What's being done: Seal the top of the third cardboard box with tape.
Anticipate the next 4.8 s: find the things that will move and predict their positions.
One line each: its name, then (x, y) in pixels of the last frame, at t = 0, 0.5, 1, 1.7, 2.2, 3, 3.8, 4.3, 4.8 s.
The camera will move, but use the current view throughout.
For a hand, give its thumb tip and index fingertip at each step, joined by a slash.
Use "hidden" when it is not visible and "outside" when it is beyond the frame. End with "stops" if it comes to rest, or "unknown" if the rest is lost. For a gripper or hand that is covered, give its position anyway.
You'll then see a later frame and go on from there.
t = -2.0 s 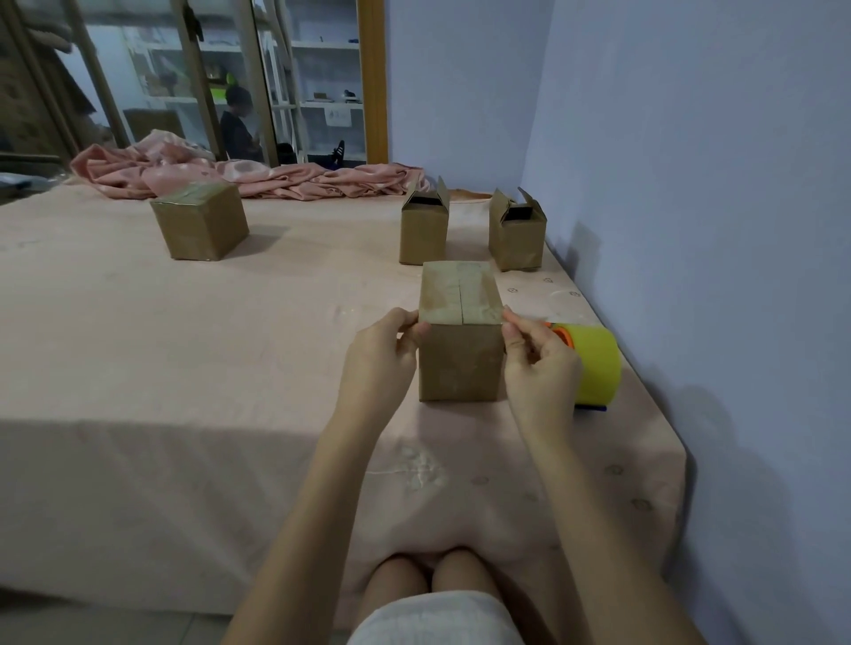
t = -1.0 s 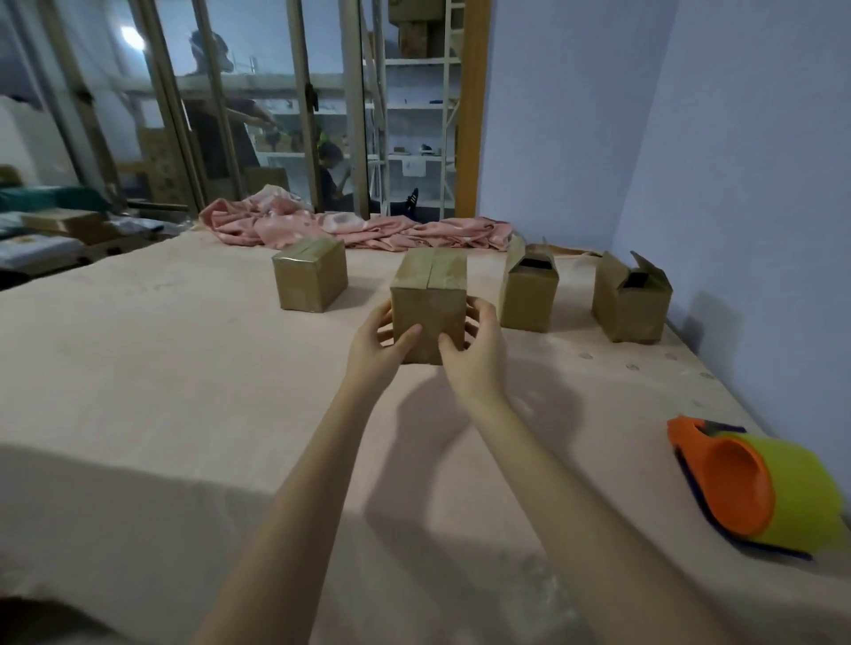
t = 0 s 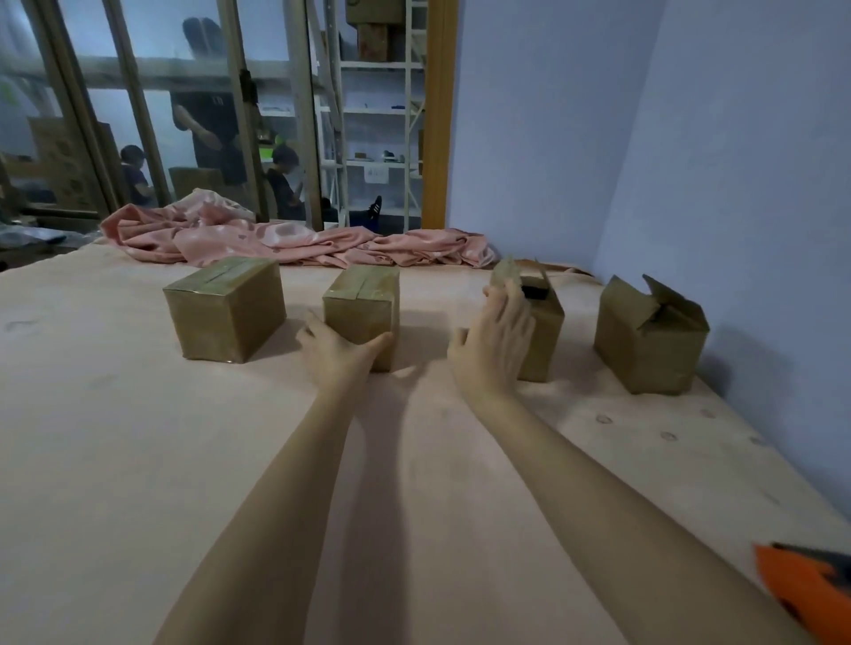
cardboard box with scuffed flap: (536, 326) (524, 314) (539, 343) outside outside outside outside outside outside
blue and orange tape dispenser: (811, 592) (811, 592) (811, 592) (811, 592) (811, 592) (811, 592) outside outside (794, 441)
left hand: (392, 335)/(304, 306) (432, 364)/(416, 337) (484, 381)/(430, 352) outside/(562, 591) outside outside outside outside outside
right hand: (467, 328)/(491, 291) (486, 326)/(556, 293) (530, 374)/(629, 298) outside outside outside outside unknown

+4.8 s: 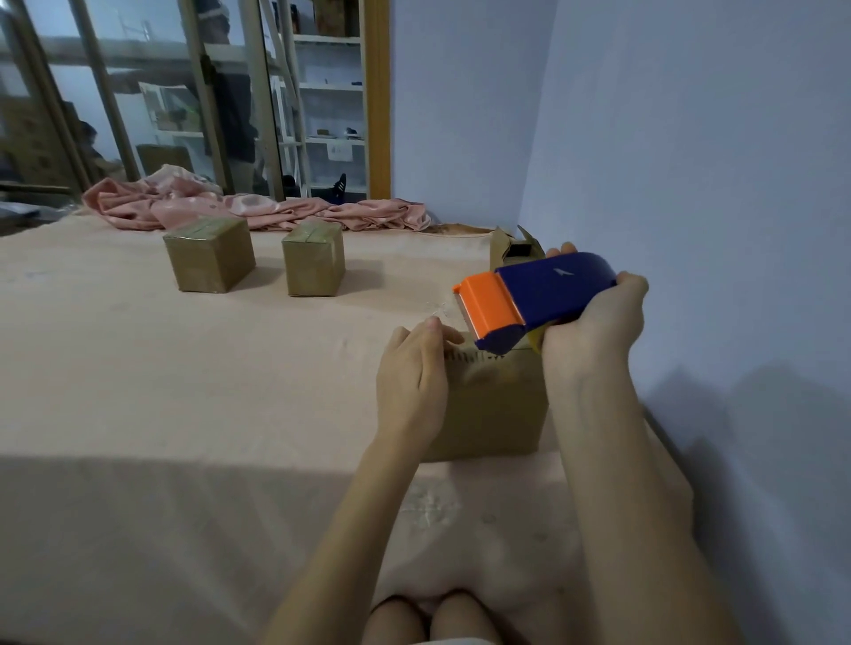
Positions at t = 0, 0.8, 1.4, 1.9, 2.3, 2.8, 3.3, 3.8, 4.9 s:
blue and orange tape dispenser: (539, 297) (526, 300) (520, 297) (531, 288) (532, 284) (516, 294) (495, 300) (507, 309) (505, 309)
left hand: (423, 317)/(467, 341) (431, 306)/(451, 333) (413, 316)/(424, 344) (418, 317)/(425, 348) (419, 310)/(428, 347) (409, 299)/(413, 339) (395, 336)/(398, 367) (400, 325)/(405, 360) (410, 352)/(411, 328)
right hand: (602, 271)/(582, 268) (580, 261)/(571, 271) (514, 266)/(550, 269) (526, 260)/(546, 258) (529, 253)/(556, 258) (499, 262)/(539, 261) (460, 278)/(507, 261) (478, 282)/(522, 268) (472, 285)/(523, 270)

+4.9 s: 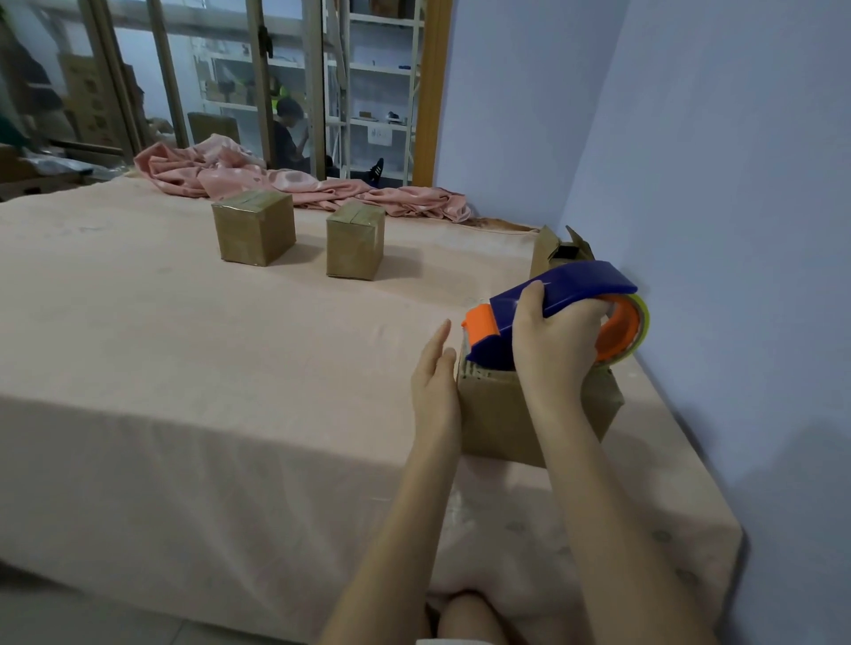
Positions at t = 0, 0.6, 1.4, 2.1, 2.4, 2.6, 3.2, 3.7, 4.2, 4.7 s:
cardboard box with scuffed flap: (525, 402) (528, 402) (541, 401) (535, 399) (539, 399) (541, 400) (541, 397) (543, 399) (543, 396) (521, 389)
blue and orange tape dispenser: (558, 313) (557, 311) (569, 311) (564, 308) (576, 308) (580, 308) (619, 315) (618, 315) (646, 319) (612, 295)
left hand: (454, 347)/(456, 322) (504, 373)/(480, 332) (516, 380)/(493, 334) (513, 375)/(499, 335) (514, 379)/(501, 336) (516, 380)/(500, 338) (523, 367)/(491, 340) (564, 398)/(509, 324) (572, 399)/(506, 331) (547, 391)/(481, 312)
right hand: (530, 285)/(586, 274) (533, 278)/(575, 270) (555, 277)/(589, 272) (549, 275)/(580, 271) (561, 275)/(593, 266) (565, 277)/(598, 269) (597, 282)/(642, 274) (591, 283)/(636, 274) (639, 282)/(677, 284) (569, 265)/(611, 254)

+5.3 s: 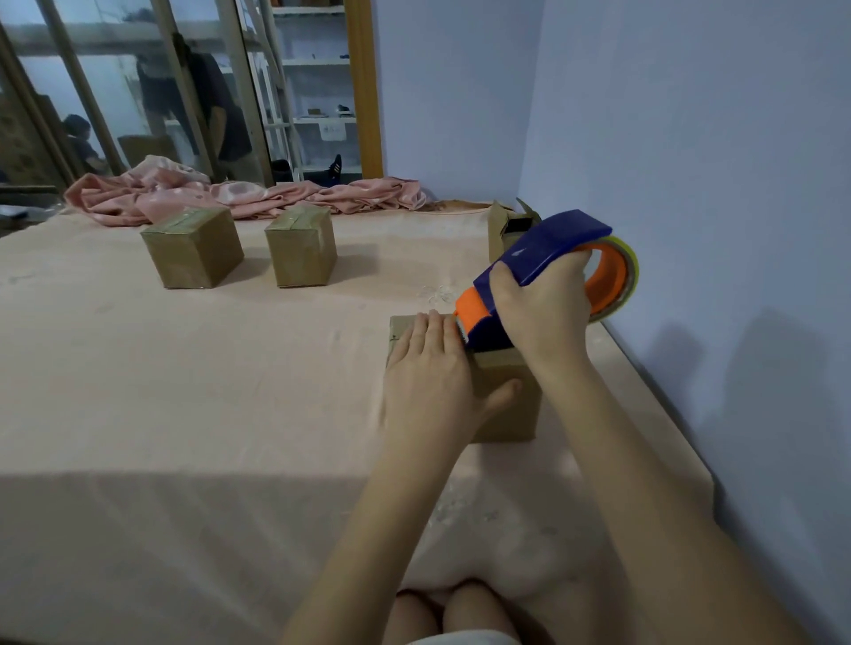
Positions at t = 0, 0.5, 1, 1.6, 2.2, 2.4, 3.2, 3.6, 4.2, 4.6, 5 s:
cardboard box with scuffed flap: (465, 378) (467, 377) (468, 376) (459, 379) (407, 383) (408, 382) (413, 380) stops
blue and orange tape dispenser: (548, 275) (605, 248) (547, 234) (574, 251) (525, 258) (537, 270) (557, 279) (570, 286) (582, 287) (581, 296) (587, 277)
left hand: (518, 374)/(450, 299) (516, 371)/(443, 298) (517, 367)/(446, 296) (548, 357)/(483, 298) (508, 374)/(436, 294) (502, 375)/(439, 298) (506, 375)/(441, 293) (503, 381)/(440, 298) (504, 363)/(465, 295) (482, 354)/(467, 291) (481, 351)/(460, 289)
right hand: (491, 266)/(547, 230) (550, 240)/(602, 210) (480, 250)/(512, 206) (509, 252)/(556, 215) (465, 256)/(514, 218) (489, 261)/(528, 238) (525, 250)/(562, 240) (551, 254)/(580, 252) (542, 268)/(595, 251) (544, 275)/(597, 259) (561, 246)/(592, 237)

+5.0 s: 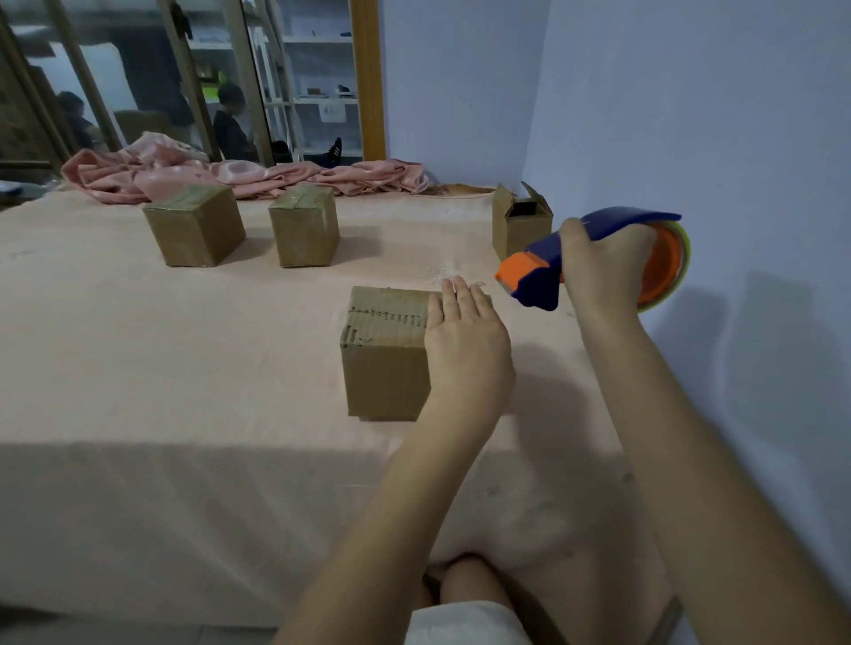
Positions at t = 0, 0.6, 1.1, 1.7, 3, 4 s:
blue and orange tape dispenser: (594, 258) (621, 253) (586, 301) (581, 262) (588, 349) (588, 349)
left hand: (487, 330)/(467, 268) (485, 332)/(467, 268) (497, 346)/(464, 268) (501, 317)/(506, 290) (379, 272)/(373, 230) (338, 311)/(353, 286)
right hand: (569, 226)/(600, 218) (572, 230)/(623, 216) (536, 286)/(568, 273) (548, 298)/(581, 287) (593, 320)/(568, 287) (491, 308)/(446, 310)

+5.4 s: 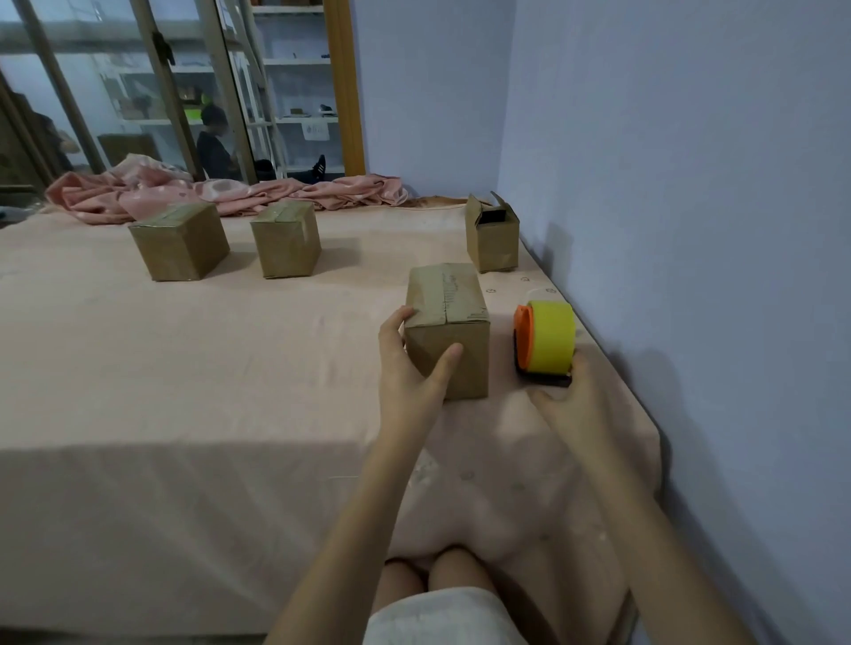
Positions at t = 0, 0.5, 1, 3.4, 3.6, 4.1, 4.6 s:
blue and orange tape dispenser: (545, 342) (586, 301) (577, 292) (578, 234) (569, 251) stops
left hand: (457, 346)/(411, 308) (571, 391)/(503, 302) (546, 361)/(465, 277) (381, 298)/(392, 329) (387, 310)/(397, 340) (367, 344)/(375, 339) (450, 387)/(400, 333)
right hand: (532, 386)/(551, 359) (615, 249)/(616, 259) (557, 276)/(582, 253) (522, 200)/(566, 184) (519, 229)/(560, 211) stops

